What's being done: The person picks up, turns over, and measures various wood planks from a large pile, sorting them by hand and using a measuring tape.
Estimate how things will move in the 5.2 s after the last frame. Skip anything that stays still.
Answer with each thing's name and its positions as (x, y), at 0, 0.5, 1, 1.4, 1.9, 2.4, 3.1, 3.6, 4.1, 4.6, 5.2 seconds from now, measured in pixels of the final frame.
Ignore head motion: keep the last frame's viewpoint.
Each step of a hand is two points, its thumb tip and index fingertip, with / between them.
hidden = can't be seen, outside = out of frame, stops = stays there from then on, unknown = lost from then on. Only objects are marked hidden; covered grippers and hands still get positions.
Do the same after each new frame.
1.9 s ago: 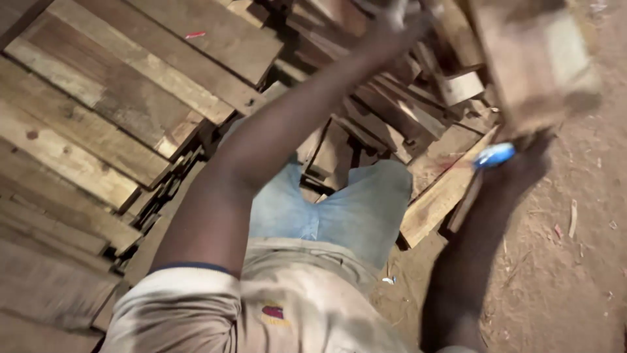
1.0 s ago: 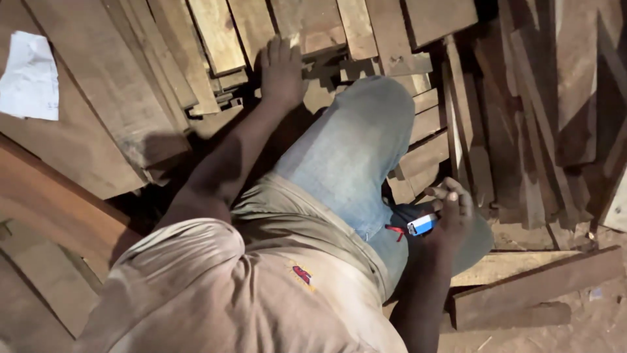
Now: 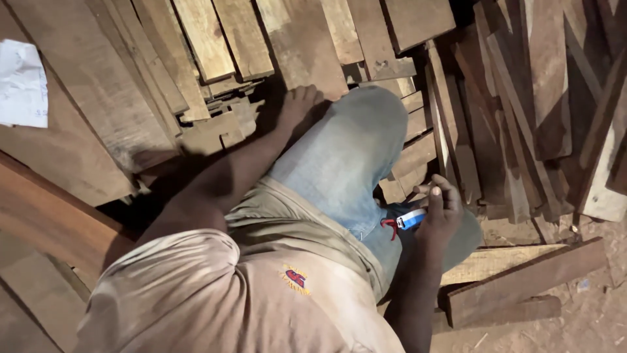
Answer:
blue tape measure with red strap: (410, 220) (408, 223) (414, 232) (438, 285) (409, 284) (415, 348) (395, 318) outside (448, 202) (432, 199) (434, 199)
wide reddish plank with pale edge: (299, 39) (299, 47) (352, 56) (388, 114) (398, 124) (573, 182) (623, 275) outside stops
narrow pale plank: (341, 29) (341, 29) (341, 29) (341, 29) (341, 29) (341, 29) (341, 29) (341, 29) (341, 29) (338, 8) (340, 26)
left hand: (313, 100)/(312, 95) (297, 90)/(293, 95) (364, 113)/(372, 112) (443, 223)/(430, 251) (304, 66)/(322, 63) (495, 107)/(503, 73) (612, 216)/(606, 210) (472, 101)/(474, 101) (328, 67)/(323, 75) (347, 55)/(345, 57) (362, 103)/(360, 107)
right hand: (435, 189)/(434, 177) (434, 190)/(434, 179) (454, 197)/(440, 184) (522, 288)/(462, 221) (444, 257)/(436, 236) outside/(456, 303) (431, 311)/(423, 294) outside (490, 175)/(478, 162) (461, 170)/(459, 161) (463, 170)/(461, 161)

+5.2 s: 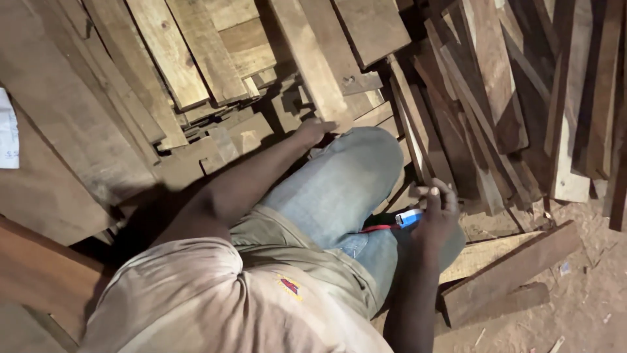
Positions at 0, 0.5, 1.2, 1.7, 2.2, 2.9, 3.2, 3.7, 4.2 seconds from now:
blue tape measure with red strap: (409, 218) (418, 219) (439, 230) (516, 278) (502, 333) (432, 345) (515, 282) (441, 214) (429, 207)
narrow pale plank: (309, 57) (423, 46) (404, 103) (458, 131) (503, 158) outside outside hidden hidden
narrow reddish-brown plank: (333, 44) (333, 44) (333, 44) (333, 44) (333, 44) (333, 44) (333, 44) (333, 44) (375, 13)
left hand: (337, 124)/(336, 127) (474, 94)/(465, 115) (479, 205)/(468, 220) (440, 125)/(443, 147) (450, 121)/(445, 113) outside/(622, 205) (532, 185)/(523, 186) (382, 57)/(370, 63) (363, 76)/(356, 82)
right hand: (434, 189)/(432, 180) (448, 190)/(444, 181) (476, 231)/(510, 203) (548, 258)/(584, 249) (557, 341)/(582, 325) outside (585, 299)/(605, 313) (478, 194)/(491, 192) (456, 181)/(470, 169)

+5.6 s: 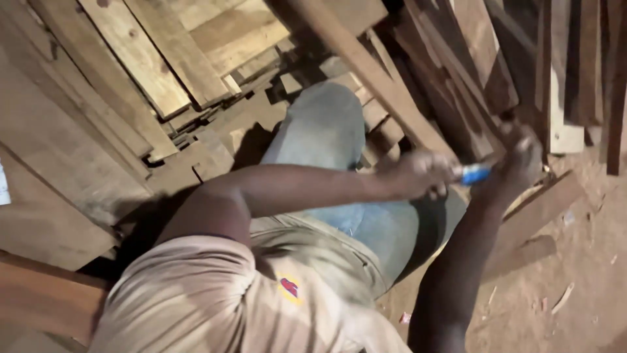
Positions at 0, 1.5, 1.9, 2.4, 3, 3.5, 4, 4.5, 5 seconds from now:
blue tape measure with red strap: (473, 175) (426, 212) (468, 268) (502, 283) (526, 281) (509, 266) (439, 325) (411, 339) (416, 287)
narrow reddish-brown plank: (377, 83) (419, 70) (572, 141) (566, 175) (504, 137) (424, 124) (530, 163) (619, 257) outside
left hand: (458, 171)/(457, 179) (355, 44)/(357, 42) (401, 25)/(407, 18) (439, 43)/(433, 48) (429, 63)/(416, 65) (383, 47)/(380, 55) (458, 84)/(457, 76) (621, 197)/(624, 171) (560, 179)/(543, 146)
right hand: (514, 149)/(527, 132) (458, 185)/(465, 177) (515, 266)/(538, 270) (526, 268)/(554, 272) (559, 261)/(571, 262) (537, 251)/(554, 248) (491, 325)/(490, 312) (454, 350)/(440, 330) (439, 271)/(443, 262)

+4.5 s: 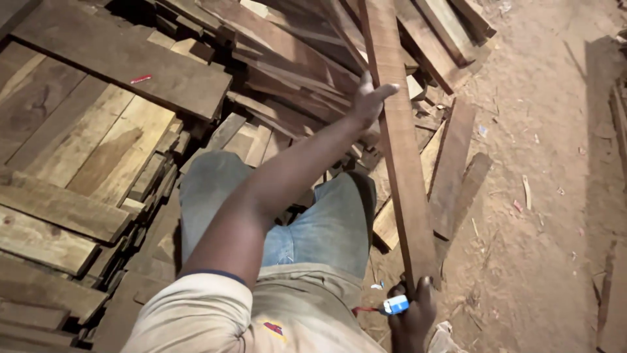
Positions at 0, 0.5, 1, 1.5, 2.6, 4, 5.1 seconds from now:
blue tape measure with red strap: (396, 305) (335, 273) (287, 246) (404, 104) (267, 211) (279, 208) (279, 205)
narrow reddish-brown plank: (400, 132) (350, 103) (325, 84) hidden hidden hidden hidden
narrow yellowish plank with knot: (59, 204) (59, 204) (59, 204) (59, 204) (59, 204) outside (126, 152)
left hand: (394, 84)/(385, 66) (340, 111)/(326, 96) (320, 107)/(306, 84) (276, 141)/(279, 135) (103, 244)/(40, 268) (64, 210)/(76, 210) (241, 142)/(248, 149)
right hand: (428, 281)/(408, 276) (339, 244)/(338, 234) (292, 205)/(287, 207) (441, 58)/(427, 42) (253, 175)/(249, 171) (263, 175)/(259, 168) (268, 168)/(264, 164)

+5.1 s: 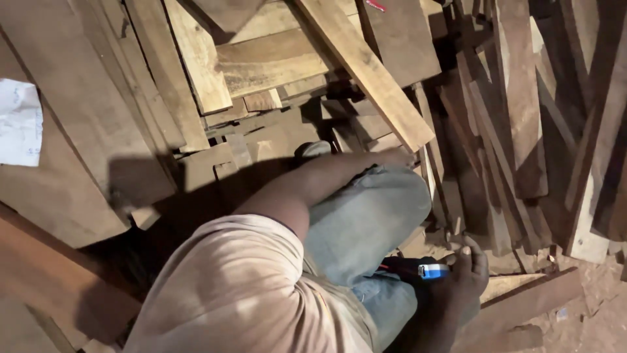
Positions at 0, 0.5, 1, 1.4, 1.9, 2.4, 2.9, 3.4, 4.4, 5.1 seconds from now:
blue tape measure with red strap: (433, 271) (427, 271) (417, 274) (416, 273) (415, 278) (420, 286) (427, 314) (401, 320) outside (434, 352)
narrow yellowish plank with knot: (362, 67) (466, 119) stops
wide brown board with dark stain: (227, 12) (227, 12) outside (325, 27) (350, 104) (465, 174) (460, 181) (462, 199) outside outside
left hand: (425, 162)/(414, 167) (271, 43)/(245, 6) (254, 35)/(248, 9) (293, 65)/(287, 46) (272, 66)/(268, 55) (439, 206)/(440, 211) (428, 286)/(407, 295) (380, 103)/(387, 101) (600, 259)/(590, 260) (531, 213)/(514, 211)
right hand: (468, 246)/(463, 235) (457, 248)/(456, 240) (445, 252)/(447, 244) (446, 254)/(451, 246) (446, 255)/(449, 248) (464, 268)/(452, 250) (478, 300)/(455, 280) (437, 293)/(430, 292) outside (466, 338)/(458, 324)

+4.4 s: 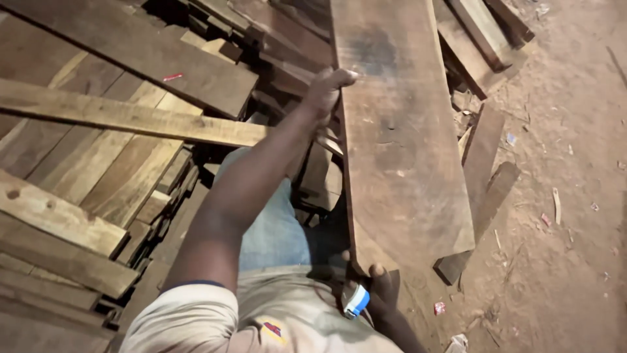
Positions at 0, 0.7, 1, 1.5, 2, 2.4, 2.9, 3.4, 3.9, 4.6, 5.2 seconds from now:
blue tape measure with red strap: (356, 301) (364, 235) (435, 86) (335, 175) (333, 178) (326, 177) (324, 187) (338, 202) (340, 255) (323, 203) (291, 181)
narrow yellowish plank with knot: (132, 116) (132, 116) (132, 116) (132, 116) (193, 142) (178, 147) (183, 133) (181, 165) (238, 136) (193, 135) (149, 129)
wide brown board with dark stain: (400, 123) (409, 83) (470, 14) hidden hidden hidden hidden hidden hidden hidden hidden
left hand: (352, 74)/(358, 79) (309, 95)/(316, 102) (313, 99)/(312, 106) (286, 103)/(275, 100) (223, 149)/(228, 160) (207, 145)/(216, 151) (205, 131)/(215, 127) (233, 146)/(245, 140) (268, 164)/(271, 149) (232, 136)/(242, 128) (214, 137)/(215, 125)
right hand: (377, 264)/(346, 254) (368, 203)/(360, 201) (480, 42)/(461, 41) (337, 141)/(330, 137) (335, 138)/(328, 137) (323, 136)/(317, 135) (335, 139)/(310, 143) (342, 151)/(320, 152) (336, 213)/(331, 222) (317, 164)/(304, 168) (272, 155)/(280, 165)

